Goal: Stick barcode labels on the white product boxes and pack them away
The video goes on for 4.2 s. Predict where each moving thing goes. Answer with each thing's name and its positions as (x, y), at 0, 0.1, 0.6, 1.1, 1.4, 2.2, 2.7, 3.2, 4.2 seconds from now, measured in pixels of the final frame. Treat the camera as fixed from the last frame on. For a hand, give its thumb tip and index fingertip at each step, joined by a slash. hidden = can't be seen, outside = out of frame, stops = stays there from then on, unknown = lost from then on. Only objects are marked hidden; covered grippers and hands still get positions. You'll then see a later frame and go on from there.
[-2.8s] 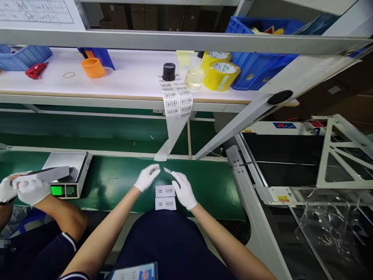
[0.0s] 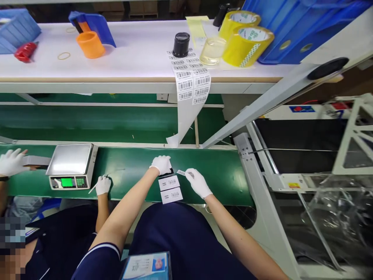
barcode label: (181, 173) (181, 173) (171, 171) stops
barcode label: hidden hidden hidden hidden hidden hidden hidden (203, 93) (175, 164)
left hand: (170, 172)/(170, 159) (174, 175)/(173, 161) (163, 178)/(165, 167) (163, 177)/(165, 166) (162, 176)/(165, 166) (162, 168)/(163, 166) (171, 131)/(168, 126) (193, 103)/(190, 90) (160, 172)/(158, 166)
right hand: (186, 173)/(185, 175) (186, 172)/(185, 175) (175, 169)/(175, 171) (175, 168)/(174, 171) (174, 167)/(174, 171) (176, 159)/(169, 160) (212, 109)/(207, 109) (216, 94)/(208, 90) (177, 181)/(177, 167)

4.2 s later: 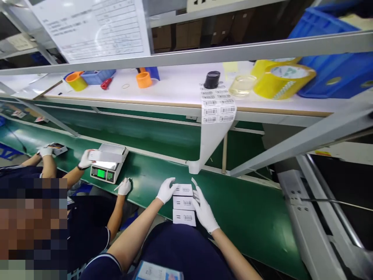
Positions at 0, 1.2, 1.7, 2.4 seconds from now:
white product box: (99, 156) (181, 174) stops
barcode label: (194, 181) (194, 178) (184, 176) (185, 178)
left hand: (176, 185)/(176, 179) (177, 181)/(180, 170) (176, 181)/(178, 173) (176, 181)/(179, 173)
right hand: (192, 199)/(195, 185) (197, 177)/(197, 180) (188, 174)/(188, 177) (186, 174)/(188, 174)

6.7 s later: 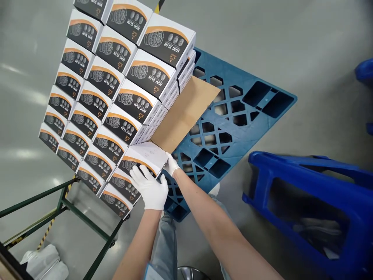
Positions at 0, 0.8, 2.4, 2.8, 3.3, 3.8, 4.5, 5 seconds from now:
left hand: (160, 175)/(142, 165) (163, 185)/(144, 174) unknown

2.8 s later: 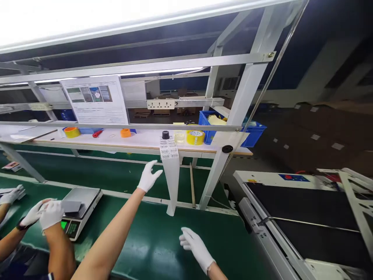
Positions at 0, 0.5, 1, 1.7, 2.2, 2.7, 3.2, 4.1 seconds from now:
white product box: (69, 208) (69, 208) (69, 208) (117, 221) (173, 235) (169, 233) (168, 232) (167, 237)
barcode label backing strip: (170, 163) (173, 158) (169, 158) (174, 155) stops
barcode label: hidden hidden (164, 151) (176, 233) (182, 225) (172, 230) (172, 230) (170, 236)
left hand: (161, 171)/(157, 163) (167, 153)/(166, 148) (168, 154)/(166, 148) (119, 220)/(123, 209) (171, 245)/(172, 224) (161, 240)/(163, 225) (161, 239)/(163, 225) (157, 245)/(161, 231)
right hand: (182, 230)/(180, 229) (172, 153)/(170, 152) (170, 154)/(167, 153) (180, 233)/(179, 238) (186, 225)/(186, 229) (175, 226)/(174, 230) (175, 227)/(174, 230) (184, 213)/(186, 213)

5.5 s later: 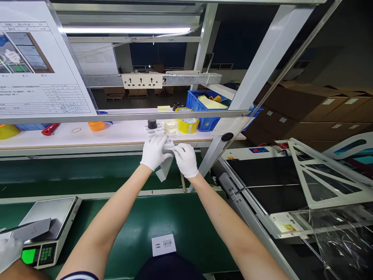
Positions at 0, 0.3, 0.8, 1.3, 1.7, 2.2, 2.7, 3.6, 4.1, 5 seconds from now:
white product box: (28, 231) (28, 231) (28, 231) (28, 231) (28, 231) (92, 235) (164, 218) (161, 226) (163, 226) (162, 230)
barcode label: (170, 148) (176, 193) (171, 218) (164, 219) (169, 217) (171, 214) (176, 219) (166, 226) (167, 226) (166, 229)
left hand: (171, 152)/(168, 136) (166, 176)/(158, 156) (155, 242)/(152, 233) (155, 247)/(154, 238) (126, 234)/(124, 218) (85, 239)/(93, 225) (168, 228)/(166, 215) (160, 236)/(162, 221) (160, 236)/(163, 221) (154, 222)/(158, 224)
right hand: (175, 150)/(172, 149) (182, 199)/(180, 196) (174, 227)/(175, 222) (166, 232)/(167, 222) (171, 228)/(173, 218) (173, 227)/(173, 215) (181, 221)/(182, 223) (172, 224)/(171, 227) (171, 222)/(170, 227) (171, 220)/(167, 218)

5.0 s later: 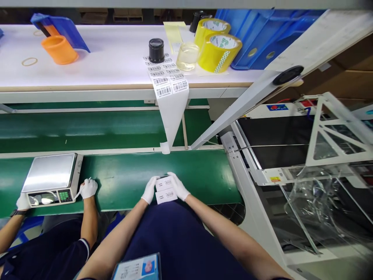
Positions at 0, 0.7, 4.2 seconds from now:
white product box: (164, 184) (167, 198) hidden
barcode label backing strip: (171, 97) (169, 99) (171, 106)
barcode label: (168, 183) (171, 196) hidden
left hand: (156, 177)/(160, 178) (165, 96)/(159, 77) unknown
right hand: (172, 175)/(168, 173) (178, 117)/(173, 113) unknown

